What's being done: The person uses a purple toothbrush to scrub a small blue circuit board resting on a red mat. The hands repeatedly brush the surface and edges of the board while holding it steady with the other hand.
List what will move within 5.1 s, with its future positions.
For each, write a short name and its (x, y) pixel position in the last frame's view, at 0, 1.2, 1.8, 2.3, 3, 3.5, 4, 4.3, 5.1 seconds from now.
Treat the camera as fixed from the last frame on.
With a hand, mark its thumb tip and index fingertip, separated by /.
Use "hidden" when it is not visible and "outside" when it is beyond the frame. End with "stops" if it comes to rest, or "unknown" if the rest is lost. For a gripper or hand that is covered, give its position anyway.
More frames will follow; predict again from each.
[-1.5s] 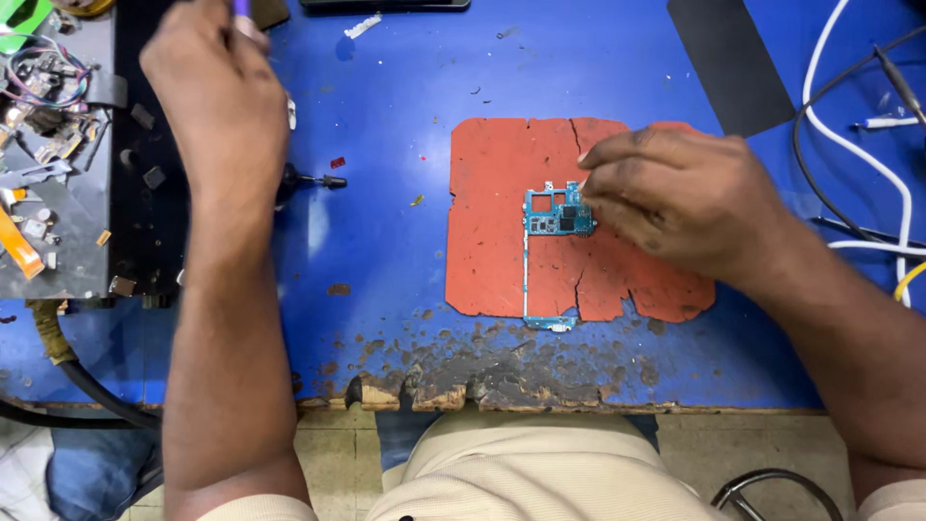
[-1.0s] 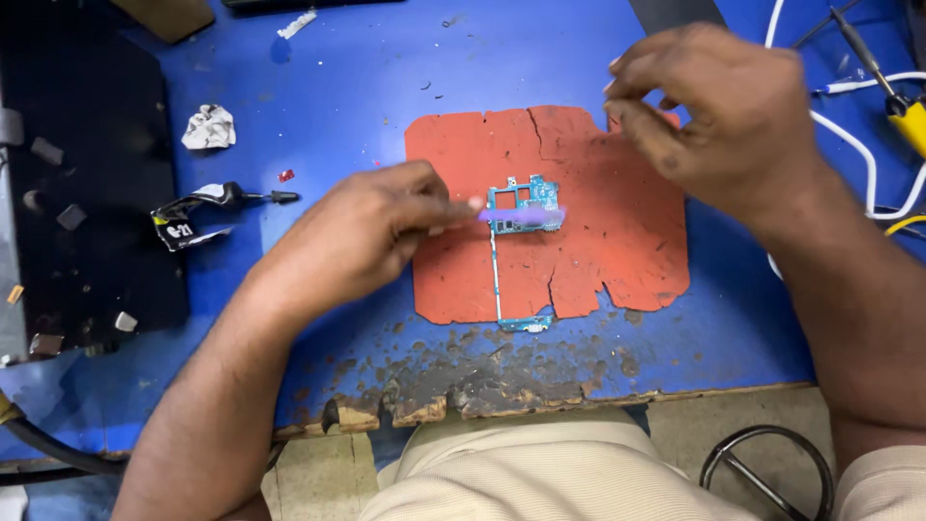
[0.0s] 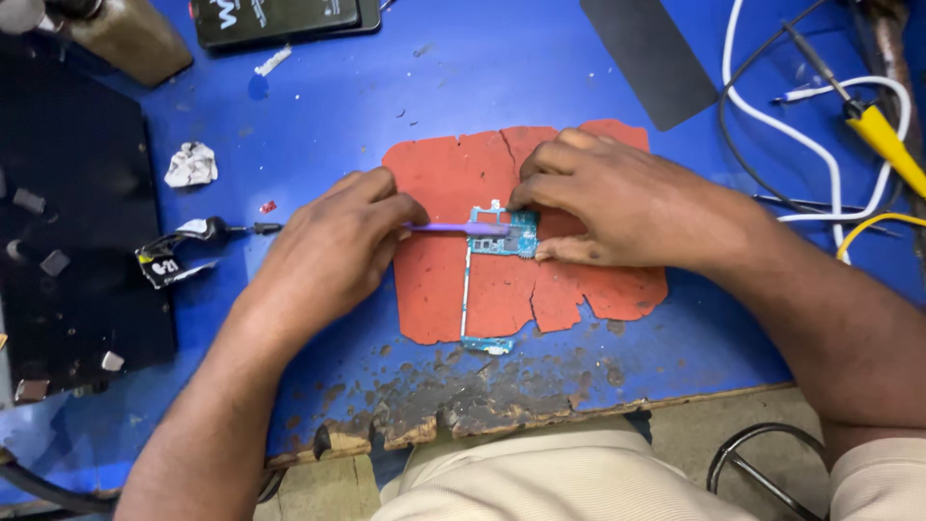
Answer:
purple toothbrush: (437, 227) (447, 234) (455, 238) (468, 242) (475, 251) (462, 248) (484, 245) stops
left hand: (396, 238)/(418, 222) (409, 252)/(429, 234) (413, 253)/(433, 236) (423, 256)/(439, 240) (430, 267)/(448, 249) (413, 256)/(434, 246) (427, 264)/(460, 242) (432, 259)/(463, 238) (419, 269)/(452, 248)
right hand: (549, 263)/(516, 204) (552, 261)/(515, 211) (559, 258)/(516, 213) (553, 245)/(514, 213) (550, 238)/(518, 215) (548, 239)/(517, 216) (559, 228)/(518, 218) stops

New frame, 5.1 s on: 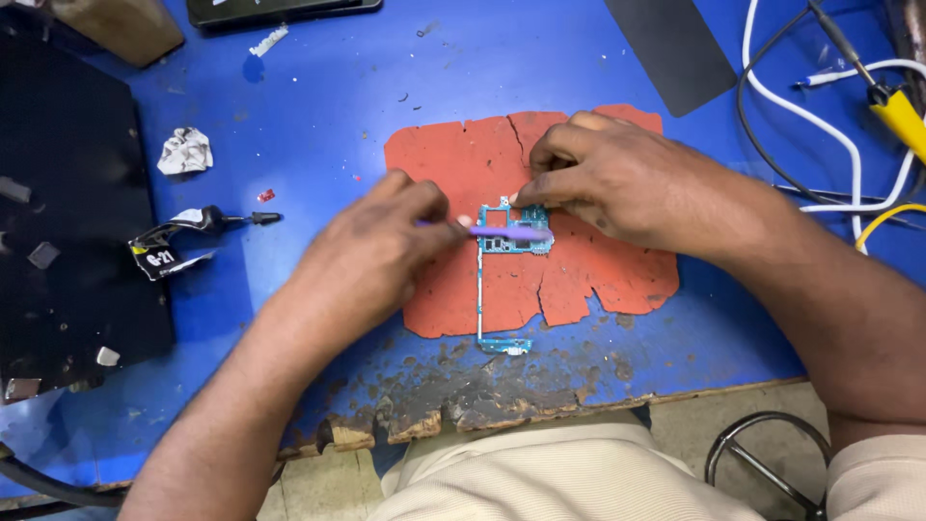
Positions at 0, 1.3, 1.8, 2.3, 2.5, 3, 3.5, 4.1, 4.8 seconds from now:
purple toothbrush: (483, 230) (463, 229) (459, 231) (466, 240) (454, 230) (500, 241) (477, 219) (477, 216) (486, 229)
left hand: (421, 256)/(455, 234) (413, 244)/(435, 229) (394, 239)/(433, 227) (388, 245)/(427, 236) (408, 246)/(433, 231) (425, 268)/(466, 238) (431, 249)/(461, 224) stops

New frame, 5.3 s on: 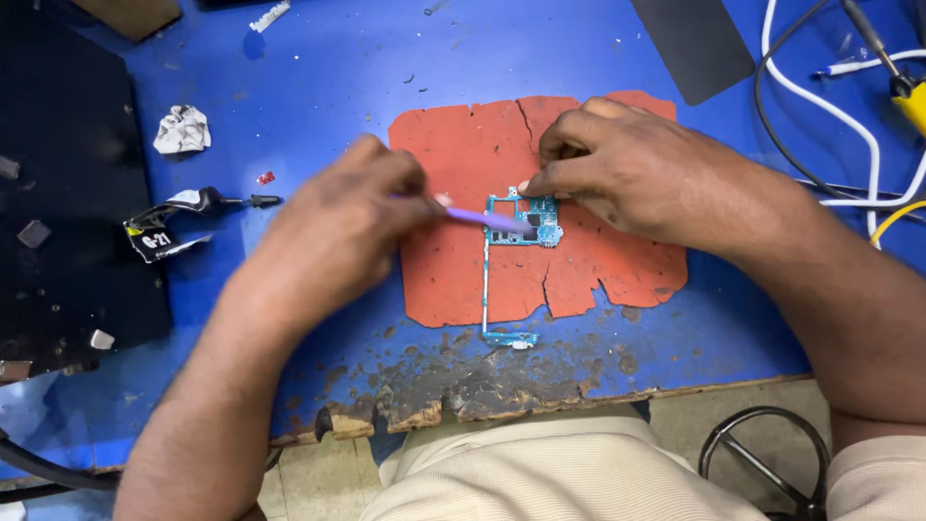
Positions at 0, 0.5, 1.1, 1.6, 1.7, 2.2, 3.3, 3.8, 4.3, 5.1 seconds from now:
purple toothbrush: (462, 214) (460, 224) (451, 219) (466, 221) (447, 211) (484, 220) (454, 195) (470, 205) (478, 212) (464, 206)
left hand: (408, 231)/(445, 215) (380, 236)/(423, 227) (399, 235)/(434, 222) (410, 232)/(433, 219) (401, 233)/(426, 216) (420, 238)/(451, 218) (419, 220)/(438, 201) (419, 222)/(444, 203) (431, 217)/(442, 206) (418, 219)/(439, 207)
right hand: (578, 208)/(534, 192) (570, 222)/(532, 194) (568, 224)/(539, 197) (565, 212)/(534, 181) (566, 212)/(537, 180) (565, 207)/(531, 174) (573, 212)/(537, 182) stops

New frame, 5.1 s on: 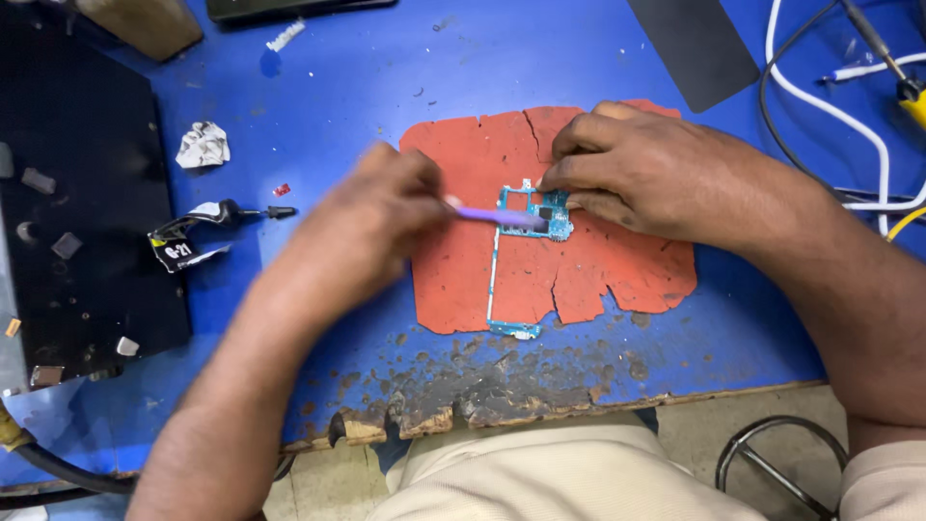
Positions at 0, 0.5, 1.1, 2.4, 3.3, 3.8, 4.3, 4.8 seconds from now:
purple toothbrush: (473, 213) (464, 212) (486, 211) (479, 216) (477, 214) (480, 209) (509, 226) (493, 217)
left hand: (428, 226)/(449, 214) (434, 229)/(453, 217) (443, 231)/(473, 214) (430, 233)/(454, 215) (425, 222)/(444, 212) (444, 233)/(469, 214) (450, 244)/(485, 222) (450, 235)/(481, 218)
right hand: (576, 219)/(545, 190) (575, 217)/(545, 185) (573, 217)/(544, 187) (585, 207)/(547, 190) (587, 203)/(547, 191) (584, 211)/(548, 194) stops

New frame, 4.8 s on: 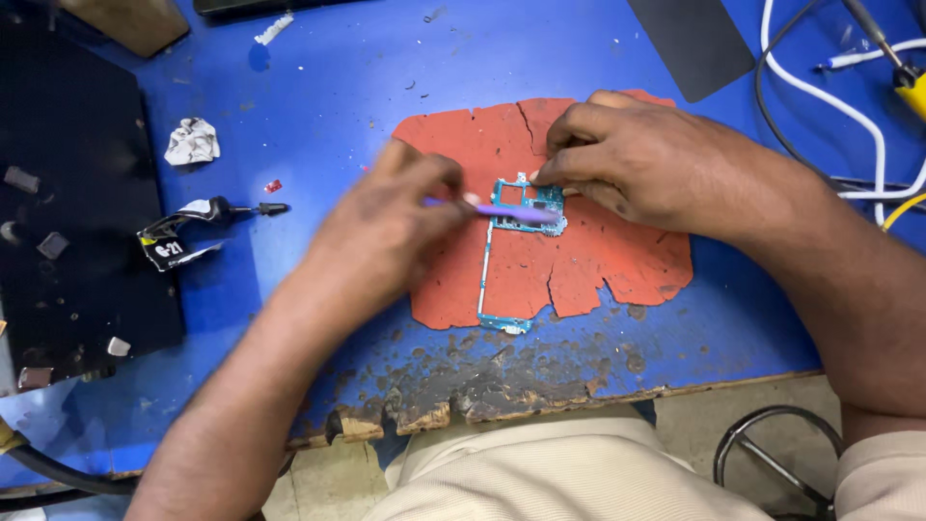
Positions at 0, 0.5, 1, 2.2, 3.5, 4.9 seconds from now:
purple toothbrush: (489, 210) (483, 218) (474, 213) (481, 215) (451, 192) (614, 11)
left hand: (446, 229)/(476, 211) (428, 233)/(460, 216) (422, 219)/(447, 210) (438, 232)/(468, 215) (389, 200)/(429, 184) (516, 236)/(511, 179)
right hand: (579, 203)/(543, 186) (581, 203)/(545, 186) (580, 200)/(544, 185) (581, 204)/(543, 185) (580, 204)/(546, 186) (635, 52)/(621, 48)

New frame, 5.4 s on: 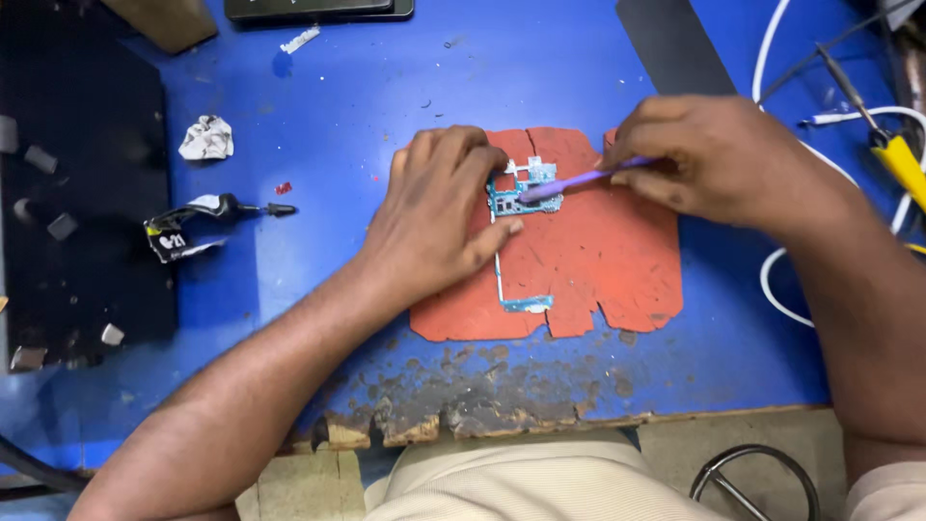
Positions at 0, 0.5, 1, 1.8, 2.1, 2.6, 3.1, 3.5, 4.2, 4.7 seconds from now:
purple toothbrush: (593, 177) (595, 178) (557, 190) (577, 196) (564, 195) (563, 190) (603, 175) (588, 170) (576, 165) (584, 164)
left hand: (512, 225)/(499, 158) (517, 237)/(508, 149) (519, 235)/(511, 150) (496, 227)/(516, 156) stops
right hand: (633, 181)/(618, 159) (625, 193)/(607, 177) (615, 201)/(590, 185) (633, 210)/(600, 194) (622, 216)/(591, 195) (628, 210)/(597, 188) (642, 203)/(616, 179) (639, 195)/(613, 173) (636, 185)/(611, 166) (642, 183)/(619, 163)

